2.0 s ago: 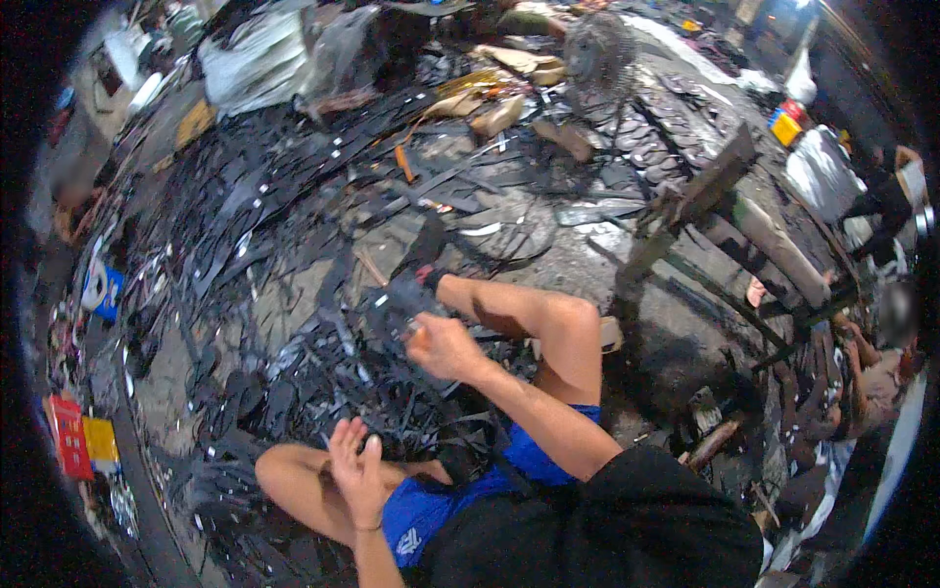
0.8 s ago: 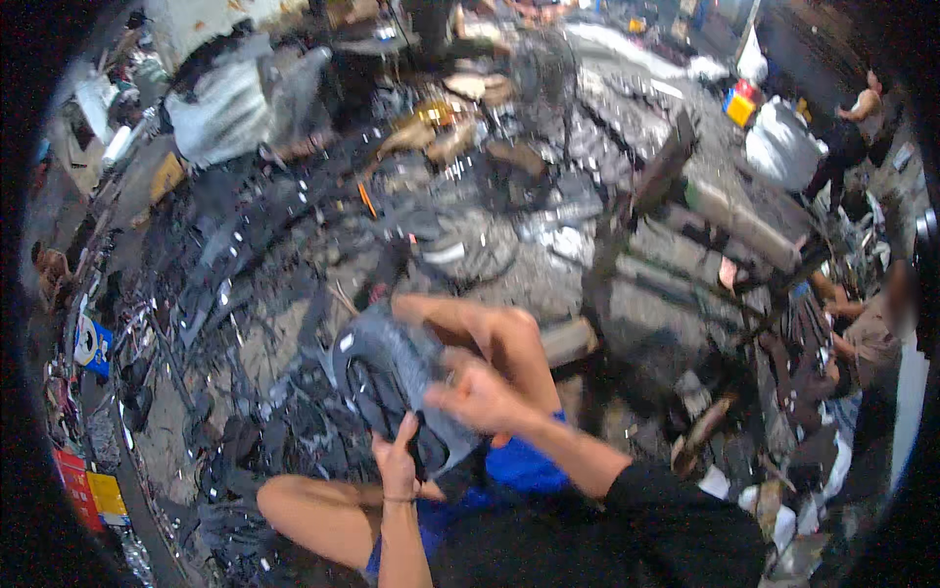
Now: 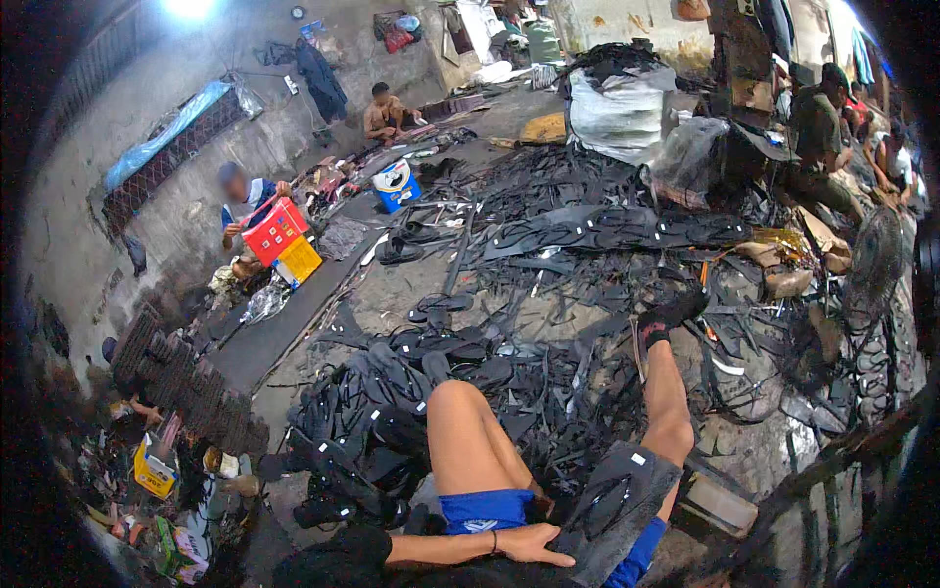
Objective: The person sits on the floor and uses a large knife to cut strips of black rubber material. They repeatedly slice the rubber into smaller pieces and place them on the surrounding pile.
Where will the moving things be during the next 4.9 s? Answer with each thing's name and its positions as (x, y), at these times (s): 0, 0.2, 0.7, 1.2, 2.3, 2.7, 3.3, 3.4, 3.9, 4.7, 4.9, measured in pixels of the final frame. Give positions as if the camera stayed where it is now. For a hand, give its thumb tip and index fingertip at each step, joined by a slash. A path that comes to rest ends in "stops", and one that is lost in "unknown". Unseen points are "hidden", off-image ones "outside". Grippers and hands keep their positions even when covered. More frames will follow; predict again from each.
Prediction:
large curved knife: (734, 489) (743, 495) (727, 512) (604, 480) (538, 452) (527, 451) (537, 355) (577, 336) (595, 388) (511, 481) (509, 479)
black rubber flip-flop: (609, 504) (618, 494) (641, 480) (589, 394) (556, 413) (551, 410) (567, 416) (553, 435) (518, 426) (511, 443) (503, 456)
wide gray rubber offcut: (643, 517) (641, 510) (624, 499) (607, 392) (564, 429) (559, 430) (589, 428) (625, 443) hidden hidden hidden
left hand: (576, 555)/(548, 546) (576, 551)/(547, 539) (587, 501)/(587, 491) (568, 397)/(579, 396) (520, 457)/(528, 444) (508, 442)/(530, 453) (514, 450)/(528, 469) (513, 474)/(521, 478) (492, 379)/(493, 373) (469, 414)/(474, 403) (455, 412)/(468, 401)
right hand: (714, 567)/(723, 567) (724, 530)/(730, 528) (689, 547)/(711, 532) (618, 557)/(642, 529) (567, 507)/(575, 495) (566, 515)/(572, 504) (557, 388)/(560, 389) (578, 363)/(567, 383) (599, 468)/(609, 447) (556, 532)/(573, 505) (550, 531)/(568, 501)

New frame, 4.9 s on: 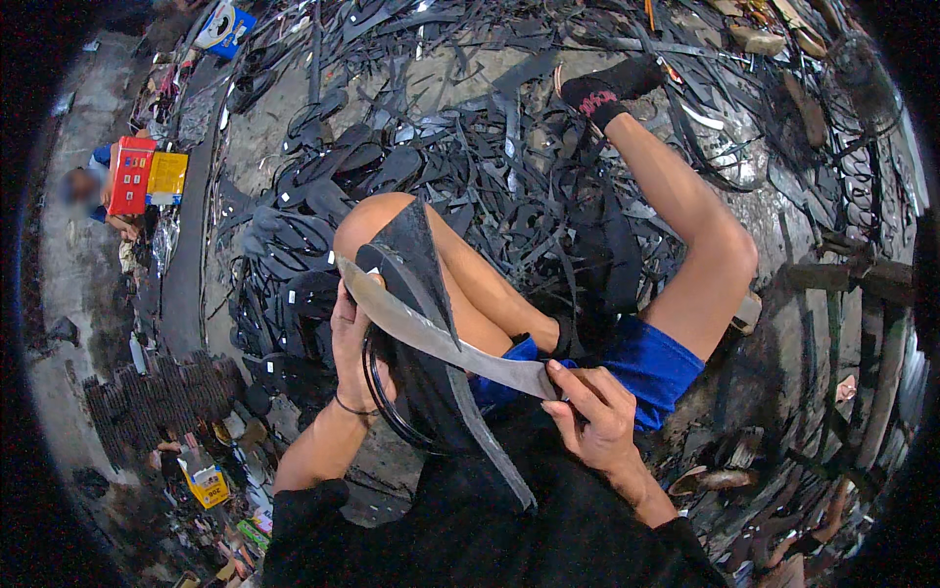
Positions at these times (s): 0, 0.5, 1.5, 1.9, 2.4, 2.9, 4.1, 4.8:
large curved knife: (461, 356) (432, 327) (482, 362) (462, 317) (447, 264) (574, 305) (487, 353) (477, 178)
black rubber flip-flop: (430, 382) (431, 379) (429, 377) (444, 383) (487, 395) (473, 240) (437, 327) (476, 350)
left hand: (352, 296)/(365, 263) (349, 298)/(367, 264) (380, 291)/(381, 270) (421, 320)/(417, 290) (406, 325)/(425, 284) (502, 247)/(514, 236) (439, 368)/(461, 365) (485, 436)/(481, 385)
right hand: (539, 405)/(548, 366) (527, 382)/(538, 341) (552, 415)/(559, 380) (560, 372)/(569, 334) (527, 278)/(520, 254) (618, 390)/(632, 364) (549, 403)/(551, 385) (481, 264)/(489, 248)

